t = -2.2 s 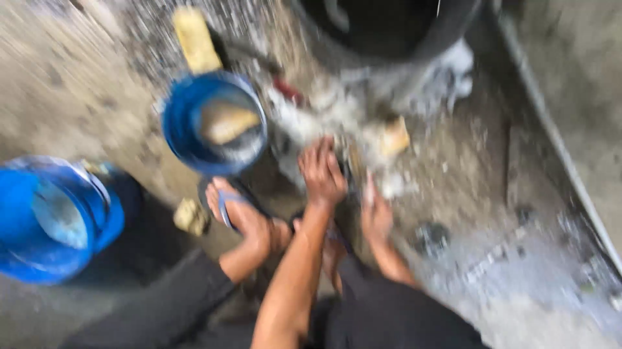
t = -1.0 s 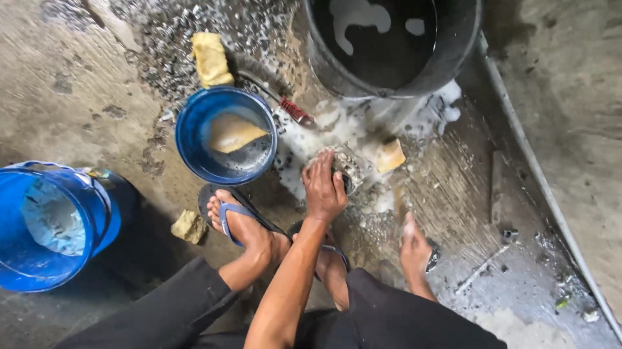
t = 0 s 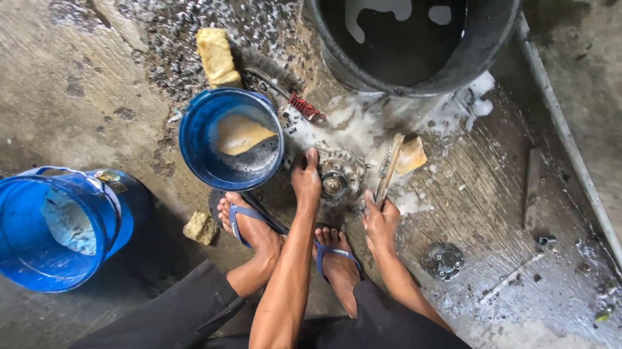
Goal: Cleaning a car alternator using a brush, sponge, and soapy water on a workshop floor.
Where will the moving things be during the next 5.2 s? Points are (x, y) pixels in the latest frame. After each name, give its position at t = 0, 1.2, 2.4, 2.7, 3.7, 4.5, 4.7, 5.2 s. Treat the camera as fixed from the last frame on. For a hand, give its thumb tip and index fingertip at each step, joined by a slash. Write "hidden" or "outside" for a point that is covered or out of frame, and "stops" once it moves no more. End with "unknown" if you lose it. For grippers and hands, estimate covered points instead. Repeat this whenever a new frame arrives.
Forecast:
round metal car alternator: (336, 175) hidden hidden hidden (339, 195) (337, 165) stops
wooden-handled scrub brush: (389, 170) (279, 157) (283, 160) (286, 160) (282, 178) (366, 170) (367, 186) (363, 154)
small blue bucket of soapy water: (232, 139) (259, 155) (265, 153) (272, 147) (269, 143) (228, 140) stops
left hand: (315, 152)/(313, 153) (293, 183)/(274, 179) (296, 182)/(268, 179) (304, 181)/(287, 183) (297, 177)/(270, 177) (329, 155)/(313, 140) (326, 157)/(309, 142) (325, 153)/(308, 138)
right hand: (367, 194)/(366, 202) (306, 172)/(297, 161) (310, 176)/(297, 166) (308, 178)/(299, 168) (302, 180)/(294, 176) (377, 201)/(377, 183) (375, 219)/(374, 201) (374, 184)/(373, 166)

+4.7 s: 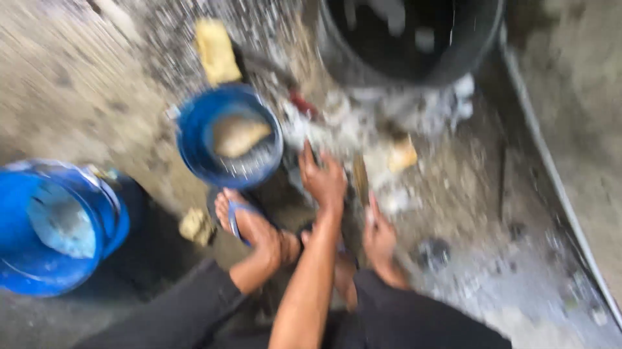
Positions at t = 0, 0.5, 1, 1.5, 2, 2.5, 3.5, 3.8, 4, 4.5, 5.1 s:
round metal car alternator: (332, 161) (333, 165) (331, 161) (330, 166) (322, 162) (321, 166) (318, 161) (322, 166) (320, 163) stops
wooden-handled scrub brush: (363, 184) (360, 153) (364, 178) (353, 150) (353, 178) (336, 151) (344, 165) (326, 147) (359, 173) (347, 164) (314, 149)
left hand: (325, 154)/(308, 139) (323, 150)/(308, 135) (322, 151)/(305, 136) (320, 153)/(306, 138) (311, 160)/(296, 137) (314, 161)/(297, 142) (310, 158)/(296, 140) (310, 161)/(295, 144) (307, 160)/(291, 143) (310, 162)/(291, 145) (307, 160)/(286, 148)
right hand: (369, 216)/(369, 199) (370, 182)/(369, 165) (376, 206)/(372, 189) (366, 178)/(361, 165) (363, 204)/(358, 198) (348, 175)/(347, 165) (360, 190)/(356, 180) (347, 167)/(346, 162) (384, 193)/(382, 187) (366, 180)/(364, 168) (345, 162)/(346, 165)

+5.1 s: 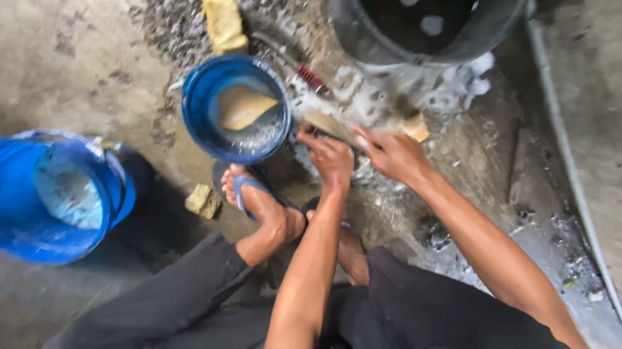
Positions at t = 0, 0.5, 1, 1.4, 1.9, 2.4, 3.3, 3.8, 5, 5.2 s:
round metal car alternator: (335, 145) (334, 145) (349, 149) (352, 149) (349, 144) (350, 145) (340, 133) (347, 151) (339, 141) (344, 142)
wooden-handled scrub brush: (333, 129) (357, 141) (386, 150) (382, 150) (385, 165) (374, 128) (234, 120) (264, 129) (373, 81) (375, 84)
left hand: (324, 141)/(303, 127) (324, 147)/(293, 122) (332, 155)/(307, 126) (330, 151)/(298, 127) (334, 150)/(311, 123) (333, 146)/(314, 126) (349, 148)/(316, 138) (373, 152)/(322, 139) (358, 153)/(319, 141) (363, 153)/(321, 142)
right hand: (365, 144)/(365, 147) (396, 160)/(392, 159) (413, 165)/(403, 160) (412, 164)/(399, 156) (401, 187)/(391, 182) (391, 155)/(384, 142) (257, 124)/(257, 126) (301, 129)/(308, 137) (360, 122)/(370, 124) (365, 119)/(377, 122)

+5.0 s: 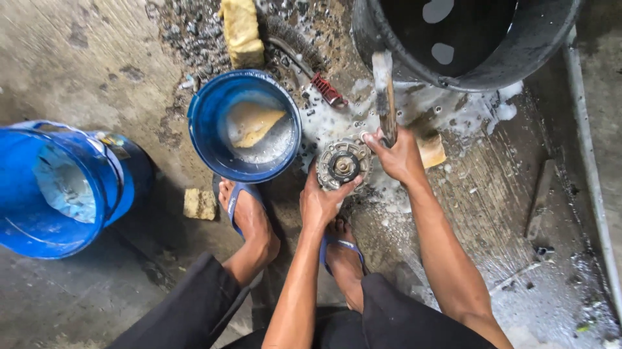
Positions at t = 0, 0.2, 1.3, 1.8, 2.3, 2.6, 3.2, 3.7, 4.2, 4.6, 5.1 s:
round metal car alternator: (344, 164) (349, 164) (361, 171) (357, 169) (354, 167) (358, 170) (356, 173) (356, 173) (356, 169) stops
wooden-handled scrub brush: (385, 100) (387, 103) (392, 180) (360, 141) (369, 149) (404, 190) (371, 161) (357, 134) (357, 137) (364, 140) (415, 170)
left hand: (363, 181)/(323, 160) (368, 180)/(325, 160) (351, 167)/(342, 144) (346, 167)/(338, 144) stops
right hand: (367, 142)/(378, 145) (373, 140)/(386, 143) (411, 205)/(406, 191) (379, 167)/(371, 153) (391, 174)/(382, 159) (424, 218)/(420, 195) (396, 179)/(387, 163) (381, 154)/(363, 140) (390, 160)/(377, 166) (397, 169)/(394, 183) (461, 200)/(426, 176)

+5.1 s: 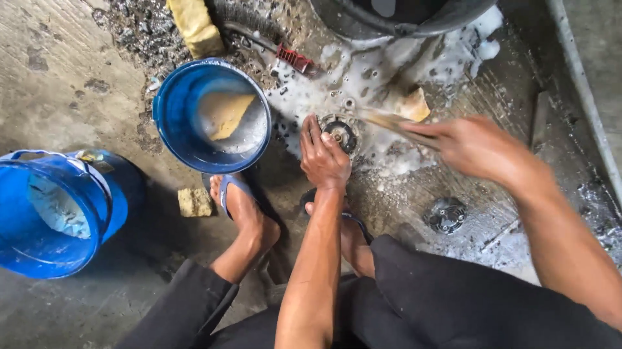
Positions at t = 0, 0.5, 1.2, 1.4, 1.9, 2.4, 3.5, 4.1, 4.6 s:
round metal car alternator: (339, 134) (336, 136) (333, 139) (331, 137) (324, 138) (329, 145) (331, 132) (339, 121) (337, 130)
wooden-handled scrub brush: (397, 126) (356, 100) (393, 147) (343, 127) (347, 132) (338, 118) hidden hidden hidden
small orange-yellow sponge: (413, 106) (413, 106) (413, 106) (413, 106) (413, 106) (413, 106) (350, 136) (326, 143) (350, 72)
left hand: (327, 136)/(313, 116) (319, 137)/(310, 115) (370, 151)/(326, 116) (364, 149)/(332, 121) (360, 147)/(331, 115) (362, 148)/(330, 118) (343, 143)/(317, 117) (341, 146)/(326, 118) (338, 147)/(325, 125)
right hand: (447, 146)/(409, 130) (371, 117)/(361, 104) (413, 175)/(404, 164) (372, 153)/(366, 136) (375, 163)/(367, 147) (358, 141)/(352, 124) (360, 136)/(361, 128) (339, 144)/(315, 142) (365, 73)/(351, 58)

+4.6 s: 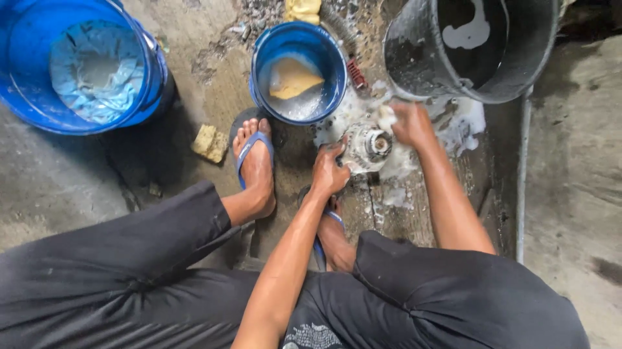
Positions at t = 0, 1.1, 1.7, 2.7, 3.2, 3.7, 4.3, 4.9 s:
round metal car alternator: (367, 147) hidden (369, 123) (374, 144) (376, 141) (373, 138) stops
small blue bucket of soapy water: (298, 73) (306, 76) (311, 75) (308, 70) stops
flat soapy yellow sponge: (294, 79) hidden (341, 31) (385, 146) (402, 145) (388, 168) (418, 131) (392, 145)
left hand: (348, 167)/(345, 146) (304, 122)/(289, 111) (307, 121)/(294, 114) (376, 163)/(377, 136) (383, 164)/(377, 141) (381, 161)/(378, 136) (376, 165)/(380, 133) (374, 164)/(372, 134)
right hand: (395, 126)/(389, 110) (287, 95)/(289, 78) (343, 56)/(346, 10) (395, 163)/(389, 149) (405, 163)/(399, 148) (395, 169)/(394, 159) (433, 119)/(426, 121) (385, 156)/(400, 139)

